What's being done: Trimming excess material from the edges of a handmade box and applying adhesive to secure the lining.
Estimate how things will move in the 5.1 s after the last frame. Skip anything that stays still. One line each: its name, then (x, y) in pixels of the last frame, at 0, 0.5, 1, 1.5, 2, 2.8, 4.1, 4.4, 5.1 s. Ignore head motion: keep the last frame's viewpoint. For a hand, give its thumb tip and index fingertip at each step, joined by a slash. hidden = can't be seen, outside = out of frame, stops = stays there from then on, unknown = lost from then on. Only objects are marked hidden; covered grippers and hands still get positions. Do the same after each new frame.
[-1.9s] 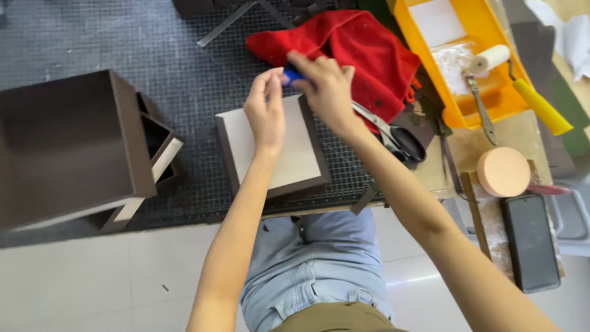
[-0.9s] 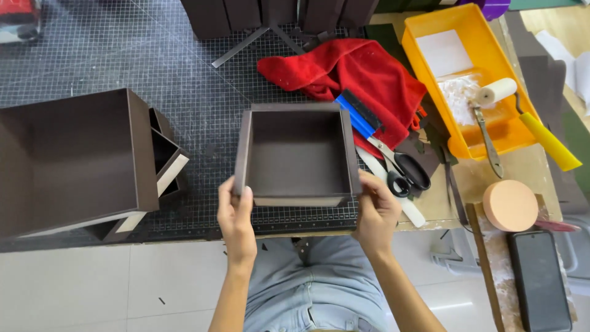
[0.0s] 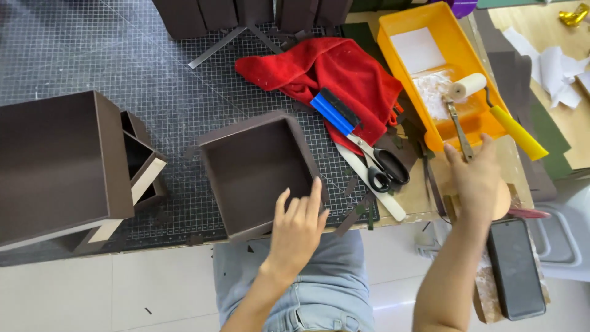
small brown square box: (260, 175) (274, 167) (273, 159) stops
glue brush: (458, 129) (462, 85) (400, 116) (327, 232) (355, 188) (356, 187) (342, 230) (342, 214) (339, 222)
left hand: (327, 210)/(318, 180) (292, 231)/(290, 203) (289, 227)/(262, 191) (290, 226)/(267, 194) (288, 228)/(265, 200) (289, 228)/(264, 197) (287, 227)/(264, 194) (287, 228)/(265, 194) (291, 225)/(265, 194)
right hand: (448, 146)/(483, 134) (442, 85)/(444, 91) (421, 104)/(411, 114) (309, 224)/(309, 226) (337, 177)/(338, 180) (326, 188)/(326, 193) (308, 223)/(312, 228) (317, 203)/(317, 206) (326, 202)/(322, 210)

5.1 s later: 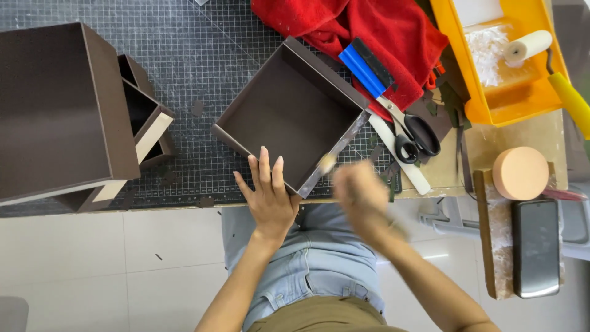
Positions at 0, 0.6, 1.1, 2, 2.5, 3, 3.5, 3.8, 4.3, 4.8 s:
small brown square box: (289, 117) (290, 117) (291, 116) (290, 117) (292, 118) (275, 117) (274, 115) (268, 112) stops
glue brush: (361, 196) (422, 146) (437, 131) (420, 142) (355, 213) (497, 112) (442, 105) stops
white bone folder: (399, 154) (399, 154) (399, 154) (399, 154) (399, 154) (399, 154) (379, 126) (374, 138) (344, 133) (358, 122)
left hand: (307, 195)/(280, 160) (308, 194)/(283, 166) (308, 194)/(283, 166) (309, 193)/(282, 166) (305, 184)/(286, 161) (292, 189)/(262, 158) (325, 141)/(343, 95) (327, 145)/(336, 84) (329, 114)/(337, 80) (333, 103)/(340, 78)
right hand: (346, 173)/(341, 180) (376, 130)/(374, 142) (403, 109)/(401, 114) (375, 136)/(368, 150) (311, 212)/(315, 218) (498, 110)/(494, 80) (375, 136)/(385, 124) (372, 150)/(380, 140) (345, 146)/(341, 132) (360, 131)/(349, 111)

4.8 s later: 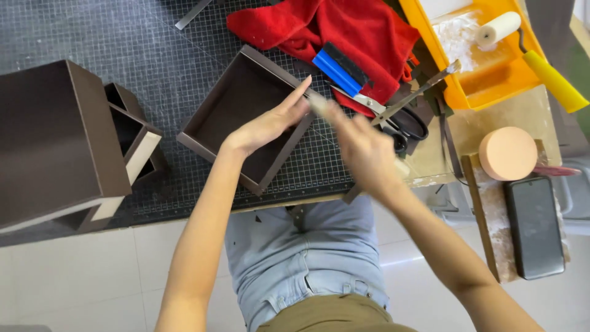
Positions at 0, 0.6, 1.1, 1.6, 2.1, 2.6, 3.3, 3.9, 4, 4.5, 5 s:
small brown square box: (251, 118) (250, 118) (248, 118) (252, 116) (252, 114) (254, 113) (245, 112) (245, 103) (240, 104) (242, 104) (251, 100)
white bone folder: (332, 115) (361, 148) (361, 148) (361, 148) (361, 148) (361, 148) (361, 148) (361, 148) (361, 148) (357, 140) (355, 134)
left hand: (309, 101)/(316, 77) (295, 173)/(316, 103) (296, 175)/(316, 103) (297, 151)/(294, 156) (291, 151)/(291, 156) (244, 165)/(261, 165) (217, 171)/(237, 180) (231, 163)/(232, 165) (228, 164)/(230, 167) (233, 166)/(237, 173) (249, 105)/(233, 73)
right hand: (338, 125)/(325, 107) (328, 166)/(309, 152) (308, 150)/(301, 145) (303, 144)/(301, 145) (304, 142)/(301, 143) (365, 73)/(338, 51) (362, 59)/(359, 42) (302, 122)/(290, 124) (305, 115)/(287, 117) (312, 116)/(310, 121) (364, 147)/(369, 128)

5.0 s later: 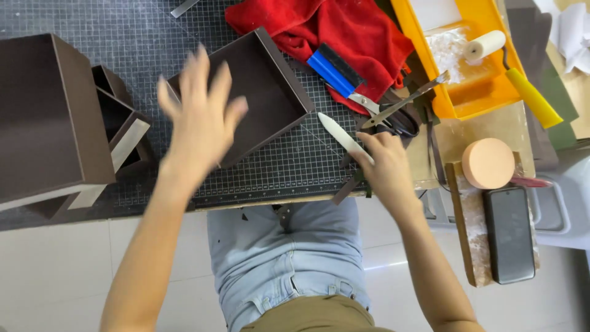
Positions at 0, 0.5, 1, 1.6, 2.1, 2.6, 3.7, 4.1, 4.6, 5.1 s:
small brown square box: (243, 97) (245, 106) (248, 100) (264, 81) (271, 82) (273, 76) (270, 77) (274, 76) (274, 74) (281, 77)
white bone folder: (345, 139) (313, 123) (254, 189) (296, 147) (304, 123) (306, 136) (305, 108) (307, 108) (309, 137) (300, 148)
left hand: (241, 103)/(226, 69) (200, 70)/(204, 69) (201, 82)/(210, 60) (264, 103)/(280, 45) (290, 94)/(279, 46) (296, 93)/(280, 44) (291, 90)/(275, 42) (294, 91)/(280, 44) (293, 88)/(282, 40) (297, 86)/(289, 49)
right hand: (353, 152)/(359, 133) (323, 149)/(323, 117) (265, 209)/(244, 177) (315, 170)/(303, 150) (310, 143)/(307, 122) (302, 151)/(294, 132) (312, 119)/(304, 103) (316, 117)/(308, 102) (313, 148)/(297, 128) (311, 165)/(291, 146)

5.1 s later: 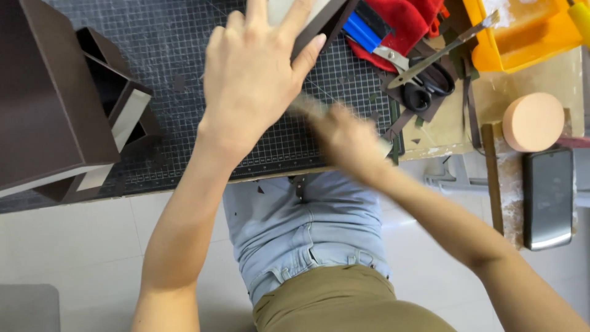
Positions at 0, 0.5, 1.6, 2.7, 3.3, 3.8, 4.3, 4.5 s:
small brown square box: (300, 23) (300, 23) (300, 25) (300, 9) (300, 9) (298, 3) stops
white bone folder: (318, 111) (312, 140) (324, 95) (320, 70) (320, 74) (311, 106) (329, 85) (304, 123)
left hand: (319, 35)/outside (317, 34)/outside (318, 34)/outside (317, 29)/outside (315, 29)/outside (316, 19)/outside stops
right hand: (331, 129)/(309, 109) (297, 148)/(275, 125) (331, 107)/(315, 78) (329, 91)/(321, 70) (341, 104)/(326, 78) (321, 124)/(301, 104) (330, 106)/(312, 73) (312, 133)/(279, 112)

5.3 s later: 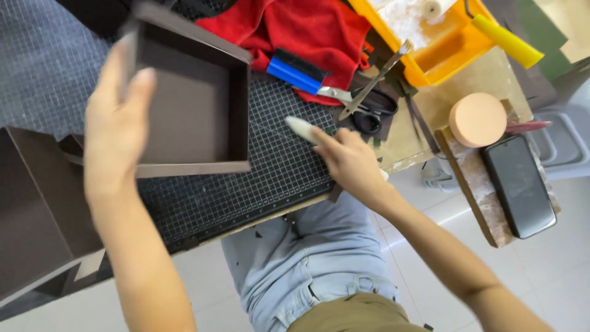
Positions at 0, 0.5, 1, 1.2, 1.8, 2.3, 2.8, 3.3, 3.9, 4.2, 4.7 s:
small brown square box: (184, 100) (223, 139) (221, 135) (220, 136) (222, 135) (241, 157) (246, 157) (246, 156) (256, 162) (249, 153) (240, 151)
glue brush: (375, 81) (375, 81) (450, 60) (435, 66) stops
white bone folder: (309, 133) (330, 135) stops
black-handled scissors: (356, 102) (356, 102) (356, 102) (356, 102) (349, 121) (343, 172) (355, 169) (352, 166) (366, 144) (356, 158) (346, 172)
left hand: (145, 76)/(126, 39) (206, 169)/(164, 147) (250, 186)/(253, 166) (261, 171)/(271, 158) (264, 157)/(268, 155) (261, 176)/(264, 177) (267, 180)/(268, 177) (267, 177)/(271, 177) (309, 174)/(312, 174) (313, 173)/(308, 173) (296, 166)/(297, 158)
right hand: (319, 151)/(316, 130) (392, 102)/(382, 81) (450, 53)/(439, 49) (414, 96)/(387, 94) (367, 148)/(374, 126) (348, 222)/(350, 171) (358, 193)/(369, 174) (352, 196)/(364, 172) (366, 184)/(369, 140) (398, 161)/(344, 165) (343, 197)/(360, 163)

